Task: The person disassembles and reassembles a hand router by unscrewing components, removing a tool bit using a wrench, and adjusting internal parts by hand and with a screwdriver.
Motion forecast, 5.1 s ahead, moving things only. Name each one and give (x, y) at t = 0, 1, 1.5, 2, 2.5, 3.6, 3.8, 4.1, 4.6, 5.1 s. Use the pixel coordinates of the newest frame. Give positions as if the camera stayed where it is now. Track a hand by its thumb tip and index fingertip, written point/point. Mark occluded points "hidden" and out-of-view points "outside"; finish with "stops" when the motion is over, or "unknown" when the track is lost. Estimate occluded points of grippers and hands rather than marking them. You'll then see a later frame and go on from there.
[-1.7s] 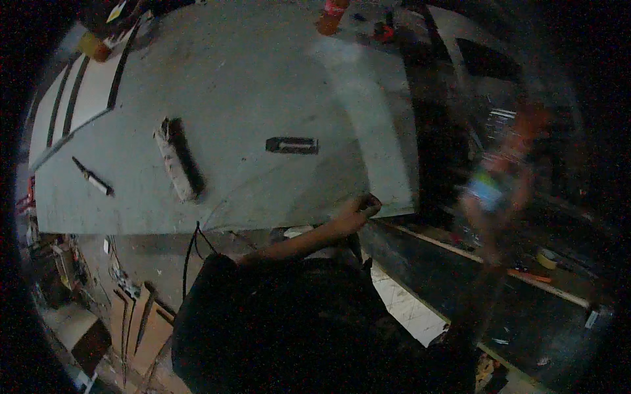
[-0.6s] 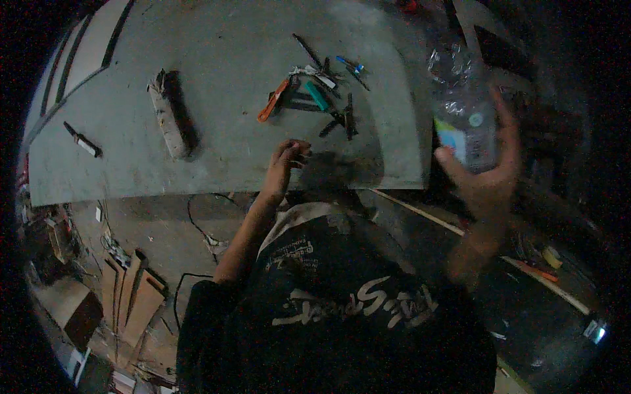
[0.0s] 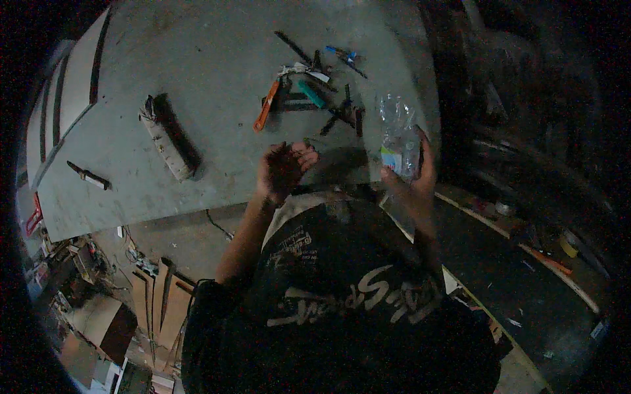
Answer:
clear cut plastic bottle: (398, 140) (283, 163) (196, 132) (183, 138) (151, 171) (229, 125) (235, 122) (237, 128) (234, 123) (227, 124)
small silver wrench: (296, 69) (296, 69) (296, 69) (296, 69) (296, 69) (296, 69) (286, 85) (238, 120) (201, 168) hidden
green and white flat cases: (313, 90) (313, 90) (313, 90) (313, 90) (313, 90) (313, 90) (313, 90) (313, 90) (302, 98) (297, 102)
left hand: (277, 146)/(302, 149) (299, 181)/(275, 140) (225, 120)/(201, 110) (209, 140)/(194, 135) (194, 155)/(206, 142) (243, 131)/(210, 120) (246, 130)/(215, 116) (247, 132)/(218, 117) (248, 125)/(216, 117) (243, 122)/(220, 119)
right hand: (386, 170)/(414, 130) (394, 156)/(421, 137) (387, 125)/(405, 119) (415, 144)/(437, 144) (415, 142)/(433, 139) (312, 93)/(315, 74) (315, 91)/(320, 81) (301, 81)/(309, 82) (246, 113)/(256, 99) (298, 115)/(301, 88)

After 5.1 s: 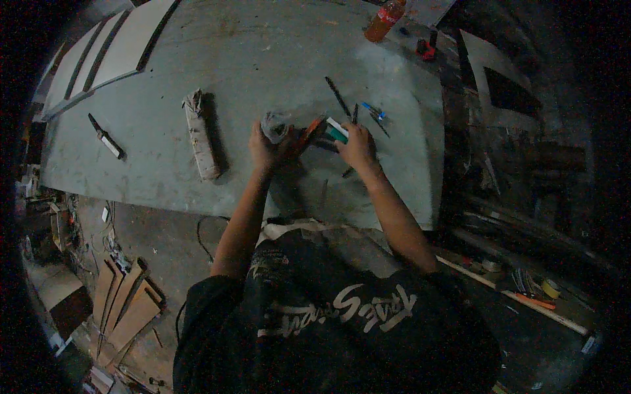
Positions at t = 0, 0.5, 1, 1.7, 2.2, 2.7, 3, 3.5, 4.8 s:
green and white flat cases: (337, 131) (332, 100) (280, 114) (277, 122) (263, 120) (258, 122) hidden hidden hidden
orange flat tool: (309, 132) (309, 132) (309, 132) (309, 132) (309, 132) (305, 116) (295, 102) (271, 123) hidden
right hand: (334, 143)/(343, 121) (327, 109)/(334, 100) (282, 118)/(288, 97) (283, 144)/(295, 108) (307, 137)/(305, 112) (324, 115)/(326, 109) (320, 105)/(322, 94) (278, 100)/(269, 100) (371, 103)/(384, 93)

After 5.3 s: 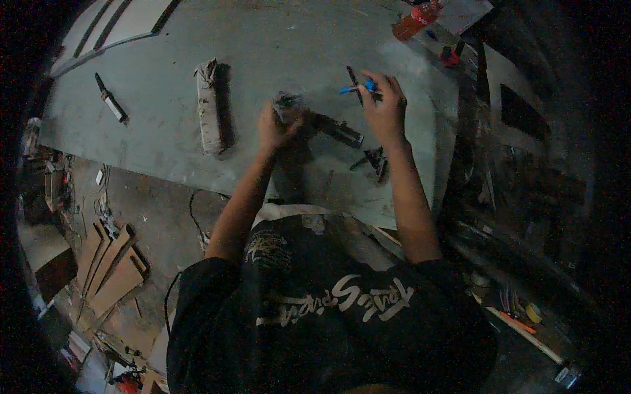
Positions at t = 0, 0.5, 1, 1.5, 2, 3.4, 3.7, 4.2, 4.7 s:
clear cut plastic bottle: (288, 106) (282, 109) (285, 110) (291, 109) (290, 107) (291, 107) (291, 108) (290, 107) (282, 118)
small blue tool: (360, 88) (287, 96) (290, 99) (294, 101) (294, 98) (301, 99) (302, 99) (299, 97) (284, 111)
long black drill bit: (355, 85) (355, 85) (358, 90) (327, 94) (295, 89) hidden hidden hidden hidden
short thin drill bit: hidden hidden hidden hidden hidden (360, 102) (349, 62) (292, 88) (275, 98)
right hand: (362, 88)/(366, 76) (307, 90)/(300, 72) (362, 107)/(373, 97) (352, 97)/(355, 90) (311, 85)/(316, 76) (358, 105)/(364, 103) (341, 73)/(341, 68) (316, 102)/(317, 94) (353, 151)/(361, 127)

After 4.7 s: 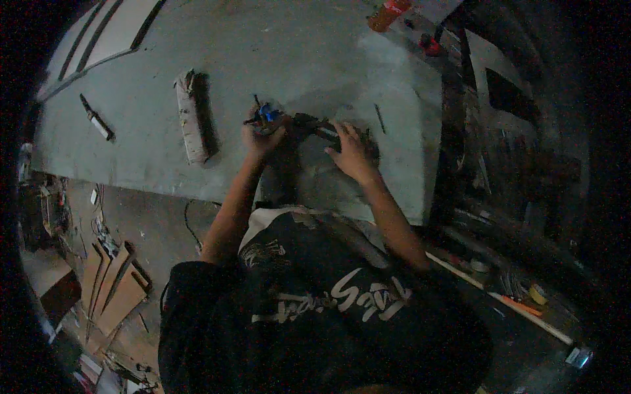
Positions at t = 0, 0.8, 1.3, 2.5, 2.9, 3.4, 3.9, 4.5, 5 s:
clear cut plastic bottle: (265, 120) (279, 119) (290, 122) (294, 159) (313, 173) (316, 177) (314, 175) (270, 151) (268, 142)
small blue tool: (267, 113) (290, 121) (304, 126) (308, 163) (321, 182) (325, 186) (319, 186) (280, 154) (277, 144)
slotted metal plane blade: (317, 128) (343, 110) (292, 112) (295, 126) (323, 157) (326, 166) (324, 167) (271, 144) (269, 135)
left hand: (286, 127)/(270, 108) (295, 129)/(280, 106) (300, 131)/(288, 110) (309, 173)/(300, 156) (322, 192)/(316, 168) (320, 189)/(319, 167) (316, 194)/(310, 172) (283, 163)/(271, 143) (280, 149)/(268, 132)
right hand: (337, 147)/(343, 123) (358, 114)/(364, 102) (303, 104)/(295, 96) (307, 132)/(297, 107) (328, 158)/(322, 133) (338, 165)/(330, 136) (337, 171)/(327, 141) (342, 139)/(347, 113) (329, 140)/(324, 116)

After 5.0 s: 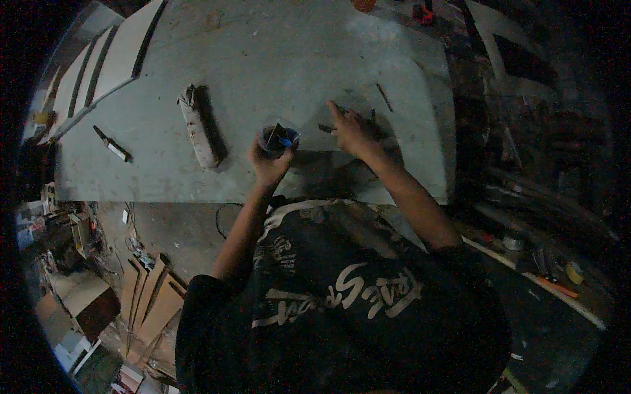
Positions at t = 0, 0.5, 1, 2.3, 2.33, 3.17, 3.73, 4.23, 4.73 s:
clear cut plastic bottle: (277, 141) (284, 140) (297, 142) (284, 141) (284, 142) (293, 143) (296, 149) stops
small blue tool: (286, 142) (294, 142) (307, 145) (295, 139) (294, 139) (304, 140) (309, 151) stops
slotted metal plane blade: (275, 135) (283, 135) (297, 139) (283, 132) (282, 132) (291, 140) (300, 149) stops
small dark flat blade: (326, 128) (312, 115) hidden hidden hidden hidden hidden hidden hidden
dark router bits: (366, 149) (366, 149) (366, 149) (375, 139) (375, 140) (293, 118) (306, 128) (324, 133) (327, 126)
left hand: (290, 146)/(275, 131) (298, 150)/(285, 130) (303, 153)/(286, 129) (298, 149)/(280, 132) (299, 150)/(282, 132) (305, 156)/(285, 126) (308, 163)/(296, 137) stops
right hand: (340, 130)/(331, 106) (313, 120)/(285, 92) (298, 110)/(264, 91) (363, 144)/(370, 134) (363, 144)/(369, 135) (289, 128)/(282, 117) (304, 136)/(297, 129) (318, 141)/(310, 136) (318, 146)/(311, 133)

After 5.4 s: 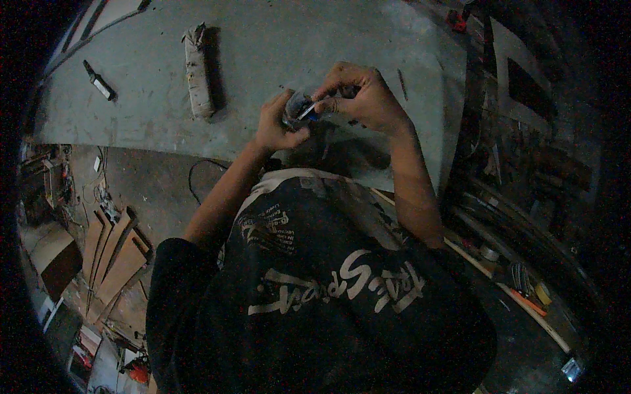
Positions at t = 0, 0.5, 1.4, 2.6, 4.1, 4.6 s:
clear cut plastic bottle: (300, 110) (302, 113) (302, 120) (297, 118) (276, 114) (287, 111)
small blue tool: (311, 115) hidden hidden hidden (285, 118) (296, 116)
slotted metal plane blade: (306, 111) (308, 112) (309, 125) (304, 123) (271, 111) (285, 111)
dark router bits: (340, 93) (377, 77) (335, 102) hidden hidden hidden
bunch of dark drill bits: (366, 117) (366, 117) (366, 117) (366, 117) (372, 101) (337, 71)
left hand: (308, 128)/(299, 102) (306, 132)/(299, 100) (293, 135)/(296, 104) (294, 130)/(294, 103) (289, 126)/(279, 105) (302, 128)/(291, 100)
right hand: (319, 111)/(318, 97) (347, 62)/(351, 57) (365, 102)/(318, 71) (320, 78)/(306, 65) (363, 112)/(377, 94) (316, 89)/(339, 49)

